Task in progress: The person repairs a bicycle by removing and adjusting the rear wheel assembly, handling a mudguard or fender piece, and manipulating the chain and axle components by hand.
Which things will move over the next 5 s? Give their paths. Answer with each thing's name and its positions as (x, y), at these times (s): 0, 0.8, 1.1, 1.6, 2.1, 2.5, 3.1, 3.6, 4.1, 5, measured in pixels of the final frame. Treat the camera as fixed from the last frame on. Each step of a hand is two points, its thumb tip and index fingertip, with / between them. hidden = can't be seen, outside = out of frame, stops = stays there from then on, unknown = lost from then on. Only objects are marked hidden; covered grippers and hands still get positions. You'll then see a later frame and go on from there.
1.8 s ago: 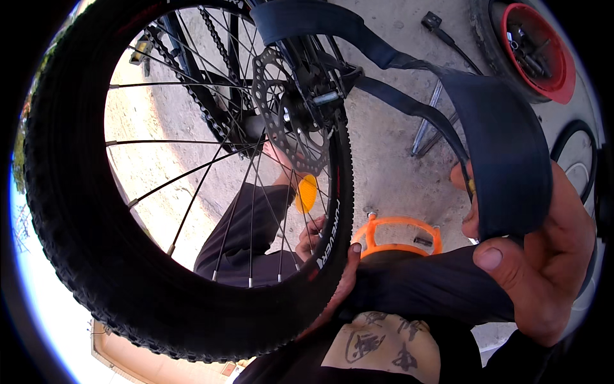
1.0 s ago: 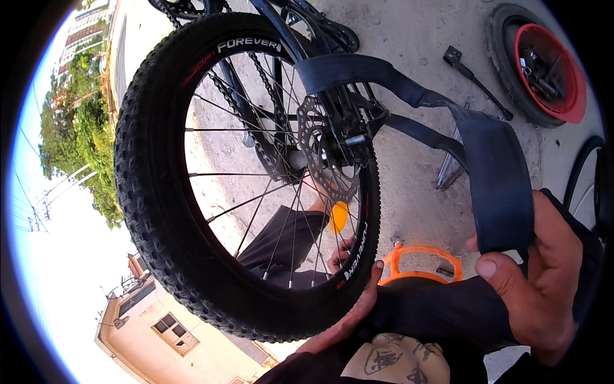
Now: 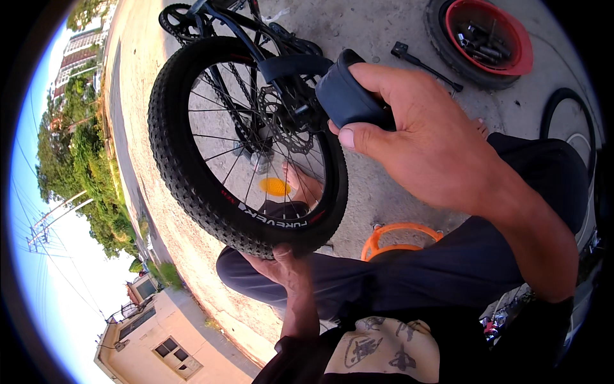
black rubber inner tube: (343, 91) (346, 87) (348, 91) (368, 83) (350, 120) (329, 146) (322, 173) (306, 190) (292, 180) (274, 164)
bicycle rear wheel with knobby black tire: (251, 146) (251, 144) (250, 147) (233, 165) (247, 151) (253, 144) (248, 158) (240, 170) (226, 174) (228, 168)
left hand: (274, 248)/(242, 223) (337, 235)/(302, 223) (331, 243)/(298, 233) (353, 233)/(327, 219) (337, 234)/(304, 226) (304, 228)/(282, 219) (283, 224)/(276, 211) (258, 196)/(254, 195) (252, 201)/(252, 203) (256, 196)/(254, 193)
right hand: (361, 128)/(363, 113) (357, 126)/(363, 111) (369, 130)/(366, 115) (372, 138)/(370, 100) (369, 169)/(358, 133) (342, 187)/(349, 165) (340, 214)/(326, 200) (324, 222)/(311, 205) (299, 203)/(290, 185) (286, 192)/(280, 180)

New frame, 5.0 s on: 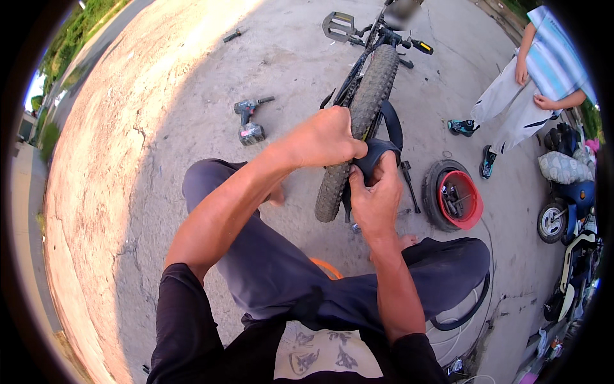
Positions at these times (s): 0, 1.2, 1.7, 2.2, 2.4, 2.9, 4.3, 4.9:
black rubber inner tube: (381, 149) (390, 165) (366, 169) (367, 168) (370, 172) (368, 185) (384, 211) (370, 206)
bicycle rear wheel with knobby black tire: (363, 120) (363, 125) (346, 121) (346, 118) (346, 123) (353, 132) (366, 132) (352, 126)
left hand: (358, 150)/(340, 147) (339, 179)/(325, 149) (308, 174)/(298, 147) (312, 173)/(303, 148) (320, 183)/(306, 163) (329, 194)/(317, 169) (339, 186)/(349, 178) (330, 192)/(342, 178)
right hand: (359, 168)/(369, 158) (335, 181)/(358, 158) (322, 209)/(322, 184) (325, 206)/(336, 184) (332, 207)/(341, 192) (336, 202)/(342, 195) (354, 209)/(342, 221) (307, 224)/(328, 208)

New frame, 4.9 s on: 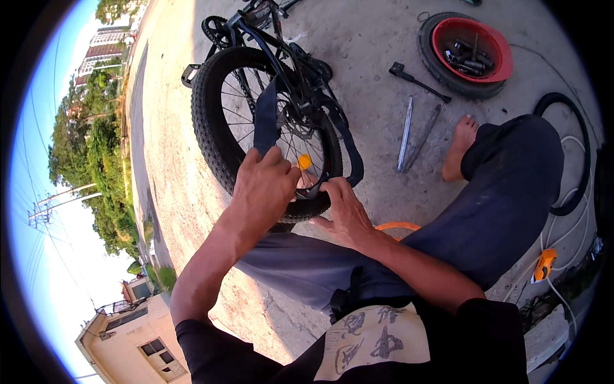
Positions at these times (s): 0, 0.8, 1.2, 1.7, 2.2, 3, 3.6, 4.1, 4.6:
black rubber inner tube: (354, 165) (356, 161) (356, 155) (362, 156) (360, 155) (351, 148) (350, 154) (341, 161) (349, 151)
left hand: (294, 197)/(288, 182) (288, 191)/(289, 176) (286, 191)/(285, 177) (289, 187)/(286, 181) (290, 182)/(292, 182) (305, 217)/(293, 200) (306, 193)/(307, 178) (303, 191)/(305, 187) (311, 198)/(310, 197)
right hand: (316, 222)/(321, 198) (322, 215)/(319, 199) (310, 226)/(308, 202) (309, 214)/(316, 198) (313, 212)/(318, 195) (332, 186)/(337, 172) (353, 160)/(354, 153) (331, 186)/(335, 182) (334, 186)/(331, 186)

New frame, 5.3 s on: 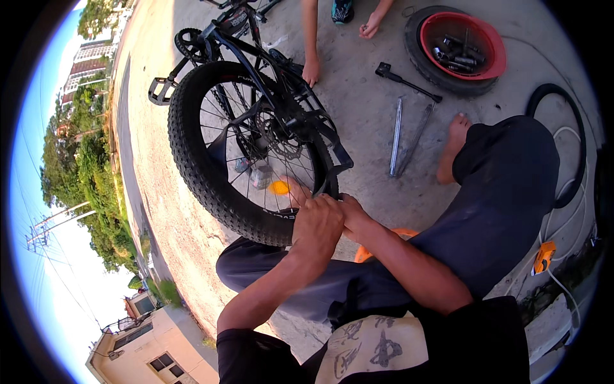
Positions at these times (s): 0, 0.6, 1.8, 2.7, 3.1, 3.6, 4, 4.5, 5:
left hand: (327, 215)/(323, 211) (316, 208)/(312, 204) (324, 223)/(317, 223) (309, 208)/(308, 204) (306, 210)/(306, 206) (316, 215)/(316, 212) (326, 214)/(324, 207) (334, 217)/(331, 212) (319, 221)/(317, 219)
right hand: (325, 198)/(324, 200) (329, 192)/(332, 188) (322, 195)/(323, 196) (334, 171)/(335, 178) (326, 176)/(334, 180) (331, 177)/(334, 164) (316, 190)/(320, 185) (330, 194)/(329, 195) (340, 169)/(340, 179)

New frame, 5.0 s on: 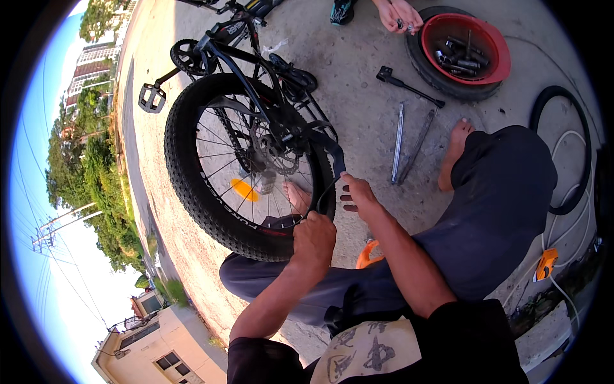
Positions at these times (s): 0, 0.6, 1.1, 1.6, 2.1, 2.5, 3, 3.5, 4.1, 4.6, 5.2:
black rubber inner tube: (337, 161) (333, 174) (339, 174) (333, 167) (322, 172) (323, 170) (323, 168) (323, 176) (322, 172) (317, 172) (316, 176)
left hand: (319, 230)/(316, 228) (327, 219)/(324, 212) (327, 217)/(326, 215) (325, 214)/(320, 215) (329, 225)/(324, 221) (317, 225)/(311, 219) (331, 215)/(325, 215) (319, 227)/(317, 223) (329, 216)/(326, 214) (325, 223)/(323, 223) (326, 224)/(321, 209)
right hand: (341, 176)/(341, 186) (335, 179)/(331, 177) (340, 196)/(334, 193) (324, 200)/(327, 195) (331, 192)/(336, 184) (329, 197)/(339, 189) (324, 201)/(327, 196) (334, 196)/(339, 184) (323, 202)/(328, 195) (324, 196)/(331, 188) (324, 197)/(329, 191)

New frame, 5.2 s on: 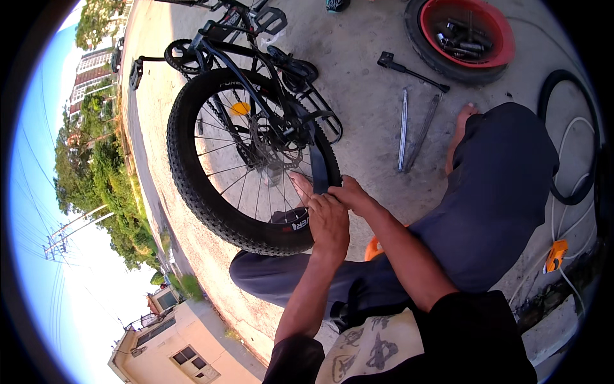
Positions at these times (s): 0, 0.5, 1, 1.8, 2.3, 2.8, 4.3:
black rubber inner tube: (319, 168) (321, 177) (321, 183) (321, 183) (320, 177) (324, 176) hidden
left hand: (330, 216)/(325, 201) (336, 212)/(335, 203) (330, 215)/(327, 209) (338, 205)/(332, 195) (330, 209)/(321, 207) (341, 209)/(339, 204) (339, 208)/(337, 205)
right hand: (328, 189)/(334, 182) (333, 189)/(333, 190) (334, 182)/(345, 172) (332, 185)/(333, 177) (329, 185)/(344, 175) (335, 187)/(333, 179) (335, 171)/(334, 153)

